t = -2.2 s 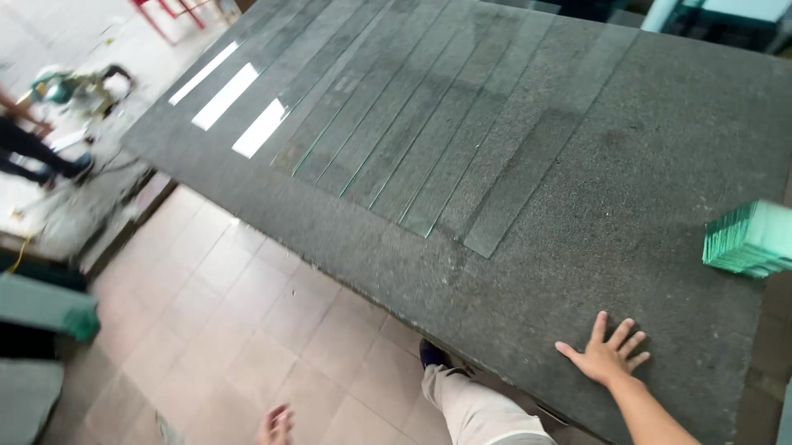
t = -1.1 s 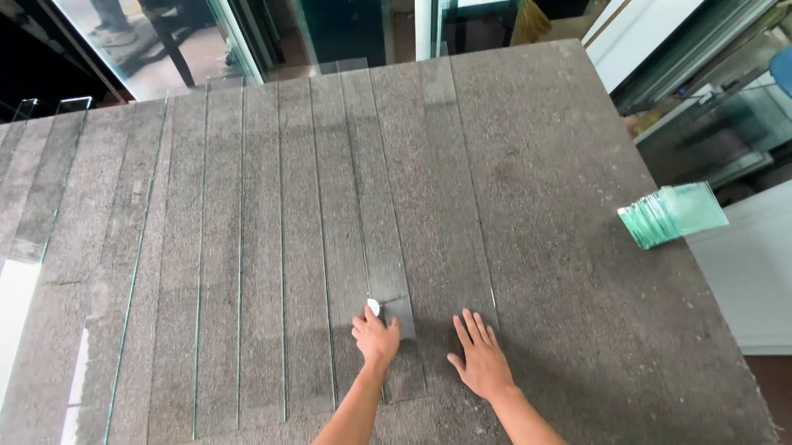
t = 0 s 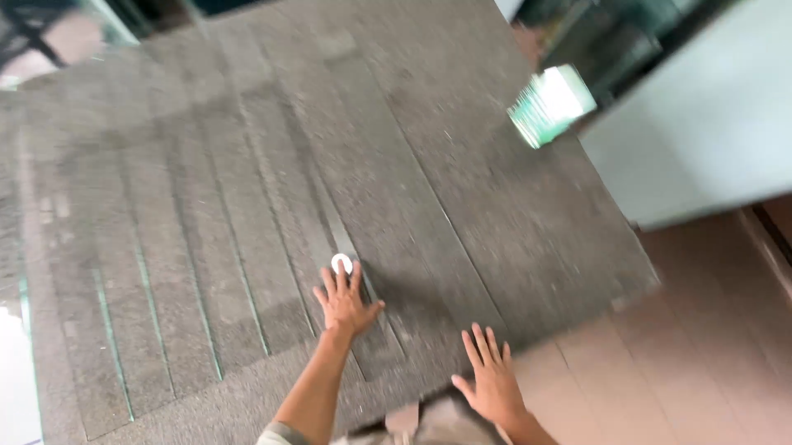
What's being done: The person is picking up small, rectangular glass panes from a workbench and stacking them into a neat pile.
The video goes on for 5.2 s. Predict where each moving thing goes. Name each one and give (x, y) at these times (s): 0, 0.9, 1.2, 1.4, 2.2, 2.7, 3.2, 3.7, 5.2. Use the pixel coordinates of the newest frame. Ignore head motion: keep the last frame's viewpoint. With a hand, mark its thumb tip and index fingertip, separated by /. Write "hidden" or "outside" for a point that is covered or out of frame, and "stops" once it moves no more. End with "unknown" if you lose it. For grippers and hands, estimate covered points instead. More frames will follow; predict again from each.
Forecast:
long clear glass strip: (406, 192) (413, 194) (415, 206) (411, 205) (429, 224) (423, 216) (415, 222) (420, 232) (428, 251)
long clear glass strip: (303, 198) (365, 217) stops
small stack of glass squares: hidden hidden hidden hidden hidden hidden (471, 357) (507, 380) (497, 389)
left hand: (382, 304)/(356, 263) (460, 321)/(457, 273) (464, 338)/(461, 296) (457, 346)/(459, 308) (461, 341)/(466, 313) (441, 304)/(440, 259) (442, 310)/(441, 265) (446, 346)/(447, 304) (434, 291)/(431, 246)
right hand: (452, 377)/(465, 334) (502, 391)/(494, 389) (489, 381)/(484, 377) (474, 368)/(471, 368) (494, 390)/(488, 385) (514, 407)/(509, 400) (478, 368)/(483, 365) (512, 385)/(514, 385) (489, 372)/(505, 394)

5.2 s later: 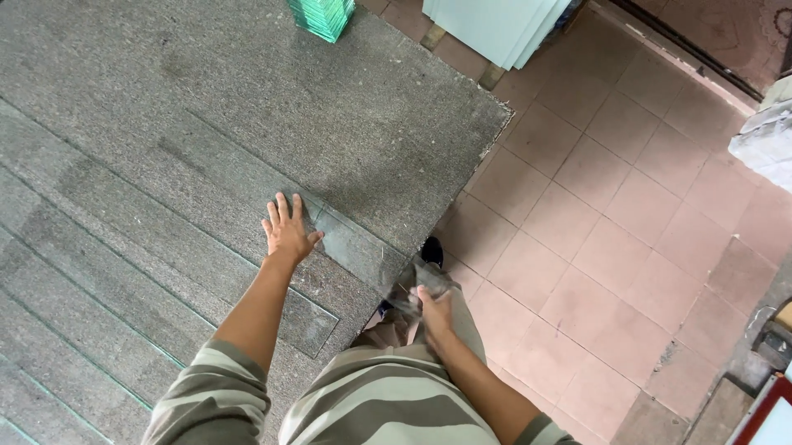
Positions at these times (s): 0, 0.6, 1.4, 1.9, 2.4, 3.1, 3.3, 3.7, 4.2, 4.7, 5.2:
long clear glass strip: (295, 204) (292, 201) (291, 203) (304, 217) (320, 231) (334, 237) (341, 242) (352, 242) (361, 248) (376, 258) (365, 247)
left hand: (323, 236)/(296, 198) (333, 246)/(310, 206) (260, 189)/(238, 168) (252, 184)/(201, 158) (280, 210)/(238, 182) (310, 227)/(265, 199) (318, 229)/(274, 202) (339, 239)/(296, 210) (361, 251)/(316, 224) (374, 266)/(344, 235) (348, 260)/(336, 234)
right hand: (405, 275)/(436, 284) (444, 287)/(441, 284) (427, 285)/(434, 280) (425, 290)/(428, 287) (425, 290)/(437, 281) (426, 284)/(434, 279) (423, 285)/(430, 282) (431, 290)/(436, 281) (432, 284)/(439, 280) (432, 287)/(434, 284) (433, 279)/(436, 270)

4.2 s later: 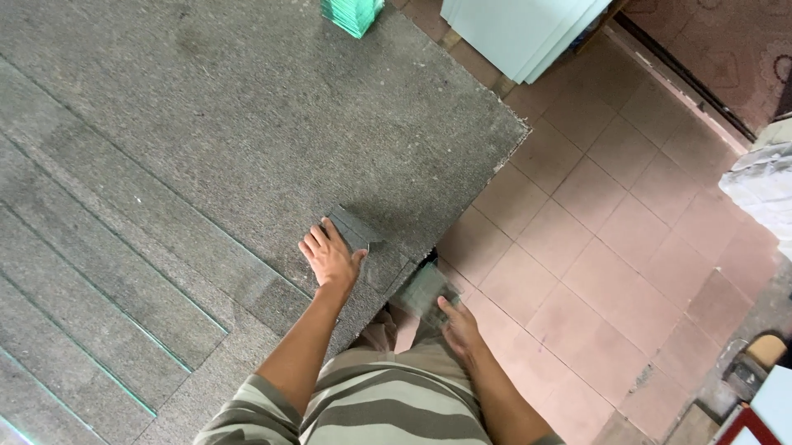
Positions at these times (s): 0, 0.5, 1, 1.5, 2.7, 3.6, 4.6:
long clear glass strip: (365, 250) (379, 261) (370, 250) hidden hidden hidden hidden
long clear glass strip: (148, 200) (148, 200) (148, 200) (148, 200) (148, 200) (141, 200) (211, 212)
small stack of glass squares: (428, 292) (426, 292) (427, 284) (373, 256) (382, 254) (417, 189) (418, 189)
left hand: (366, 254)/(324, 222) (378, 270)/(351, 236) (354, 262)/(344, 234) (373, 267)/(361, 278) (373, 284)/(361, 238) (291, 316)/(263, 320) (354, 311)/(357, 306)
right hand: (434, 293)/(439, 289) (434, 297)/(436, 293) (436, 289)/(440, 280) (375, 256)/(384, 228) (387, 261)/(393, 234) (426, 160)/(447, 144) (375, 295)/(387, 269)

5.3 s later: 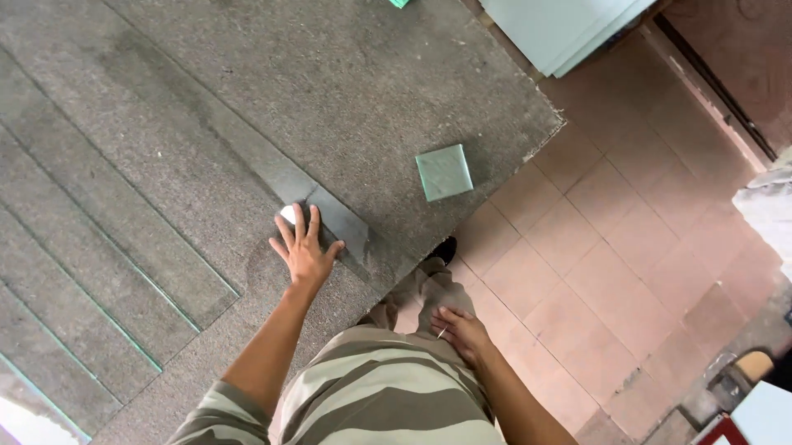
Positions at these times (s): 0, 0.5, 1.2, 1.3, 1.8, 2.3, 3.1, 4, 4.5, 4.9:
long clear glass strip: (235, 142) (259, 146) (264, 143) (264, 147) (264, 153) (279, 159) (287, 165) (286, 169) (282, 173) (276, 175)
small stack of glass squares: hidden hidden hidden hidden (452, 309) (425, 291) (429, 283) (427, 287) (450, 314) (432, 304)
left hand: (341, 244)/(313, 208) (331, 217)/(305, 178) (350, 230)/(322, 190) (358, 238)/(329, 198) (372, 257)/(345, 217) (392, 293)/(372, 246) (334, 216)/(304, 162) (345, 223)/(334, 192) (238, 129)/(201, 110) (232, 119)/(172, 74)
right hand: (439, 308)/(441, 308) (427, 285)/(425, 281) (440, 290)/(439, 296) (439, 288)/(438, 293) (445, 299)/(445, 294) (417, 291)/(425, 281) (432, 286)/(430, 283) (427, 289)/(430, 282) (462, 320)/(456, 306) (441, 303)/(440, 301)

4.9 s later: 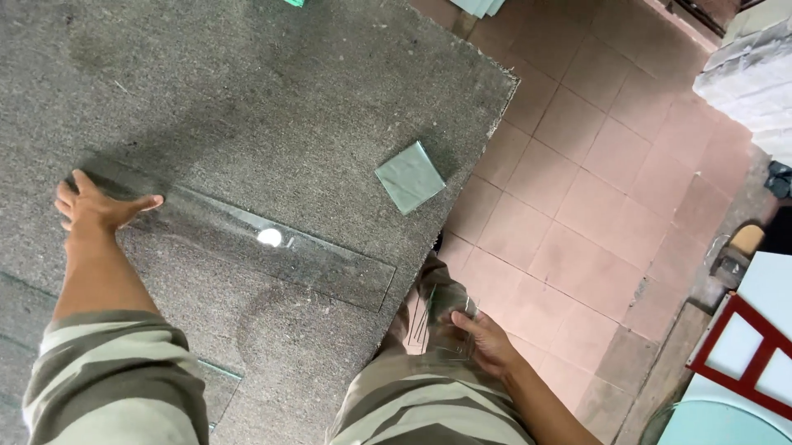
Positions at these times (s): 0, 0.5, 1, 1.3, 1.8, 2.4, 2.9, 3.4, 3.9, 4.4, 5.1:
long clear glass strip: (235, 231) (279, 246) (290, 251) (302, 254) (314, 255) (332, 262) (353, 268) (360, 271) (378, 273) hidden hidden
small stack of glass squares: (443, 319) (443, 307) (432, 305) (428, 306) (436, 295) (425, 299) (434, 305) (424, 302) (417, 290) (405, 284) (357, 273)
left hand: (161, 201)/(70, 174) (226, 223)/(143, 196) (233, 226)/(154, 199) (254, 232)/(182, 206) (283, 239)/(213, 213) (329, 254)/(262, 224) (364, 270)/(302, 243) (370, 276)/(323, 249) (389, 295)/(362, 265) (368, 310)/(350, 300) (357, 287)/(346, 290)
right hand: (453, 316)/(450, 312) (451, 300)/(450, 296) (445, 304)/(442, 301) (434, 299)/(435, 294) (441, 292)/(440, 288) (432, 295)/(434, 291) (438, 301)/(439, 297) (439, 299)/(437, 295) (432, 290)/(432, 283) (401, 277)/(410, 254) (370, 276)/(375, 236)

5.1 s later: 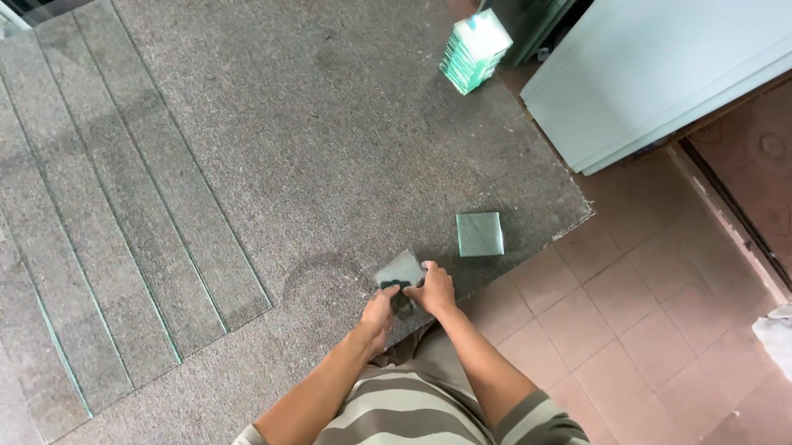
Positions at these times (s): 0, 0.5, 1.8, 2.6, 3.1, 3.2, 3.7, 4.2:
small stack of glass squares: (401, 279) (385, 275) (405, 290) (425, 268) (473, 237) (474, 236) hidden hidden
left hand: (404, 279)/(386, 286) (376, 265)/(388, 270) (417, 319)/(399, 255) (419, 258)/(440, 257) (367, 323)/(370, 320) (363, 329)/(371, 322) (296, 327)/(290, 318) (188, 419)/(178, 407)
right hand: (406, 291)/(425, 265) (383, 287)/(400, 268) (400, 292)/(412, 293) (436, 302)/(421, 235) (479, 268)/(464, 215) (477, 268)/(464, 212) (386, 267)/(378, 244) (207, 336)/(197, 306)

